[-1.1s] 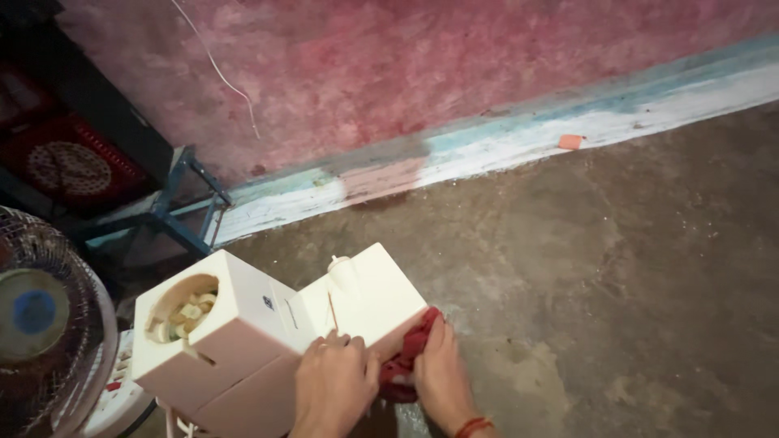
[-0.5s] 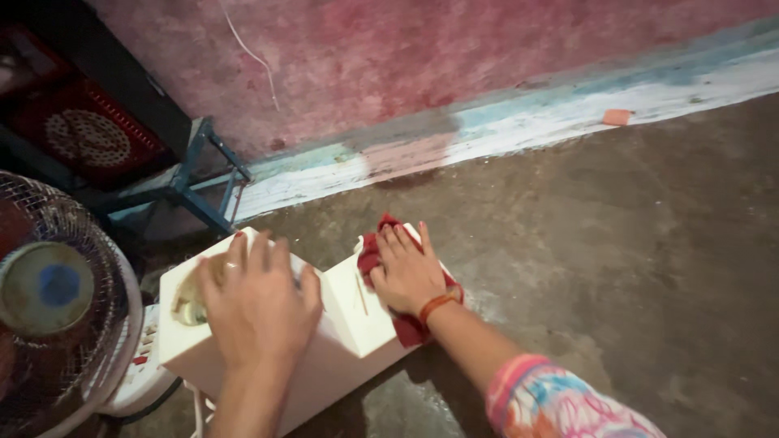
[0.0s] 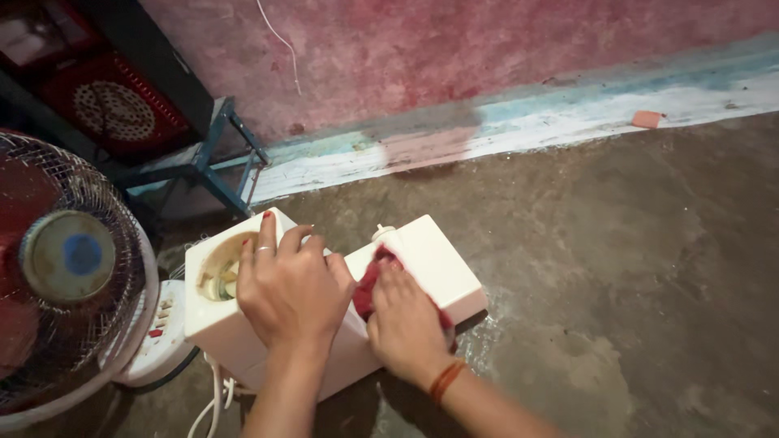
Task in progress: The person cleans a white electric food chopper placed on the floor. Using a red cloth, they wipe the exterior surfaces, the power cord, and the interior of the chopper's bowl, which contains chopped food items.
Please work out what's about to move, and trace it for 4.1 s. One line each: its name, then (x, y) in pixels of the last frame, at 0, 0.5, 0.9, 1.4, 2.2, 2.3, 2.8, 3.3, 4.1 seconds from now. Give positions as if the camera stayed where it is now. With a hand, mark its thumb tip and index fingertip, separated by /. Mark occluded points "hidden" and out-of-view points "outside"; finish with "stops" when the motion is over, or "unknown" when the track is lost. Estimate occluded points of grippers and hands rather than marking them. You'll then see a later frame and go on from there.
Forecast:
red cloth: (387, 290) (377, 275) (377, 281) (414, 247) (447, 314) (435, 322) (360, 377) (368, 389) (491, 261)
white electric food chopper: (331, 307) (333, 299) (333, 309) (339, 302) (344, 320) (343, 322) (358, 314) (357, 332) (360, 327)
left hand: (323, 253)/(318, 244) (332, 250)/(322, 240) (327, 258)/(319, 248) (332, 257)/(323, 245) (301, 330)/(249, 232) (303, 332)/(246, 237) (340, 336)/(278, 274) (346, 311)/(279, 258) (374, 303)/(377, 280)
right hand: (377, 313)/(384, 272) (350, 272)/(351, 240) (371, 312)/(369, 279) (413, 244)/(415, 214) (428, 336)/(457, 298) (425, 343)/(448, 309) (324, 373)/(356, 324) (318, 389)/(346, 347) (468, 259)/(497, 252)

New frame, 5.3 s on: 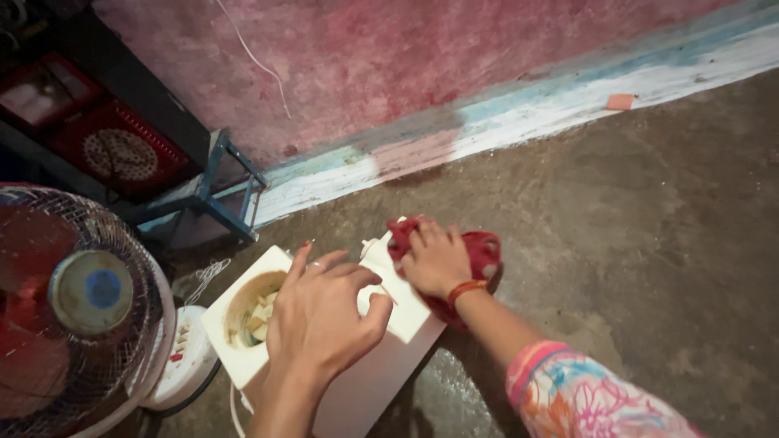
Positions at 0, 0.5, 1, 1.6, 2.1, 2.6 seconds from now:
red cloth: (453, 258) (428, 271) (426, 276) (354, 387) (401, 325) (404, 321)
left hand: (377, 295)/(375, 280) (381, 295)/(376, 264) (374, 295)/(373, 266) (354, 274)/(364, 232) (357, 280)/(367, 250) (365, 285)/(374, 274)
right hand: (405, 261)/(415, 235) (368, 305)/(361, 292) (372, 313)/(359, 307) (344, 325)/(326, 293) (402, 319)/(389, 303) (398, 322)/(386, 284)

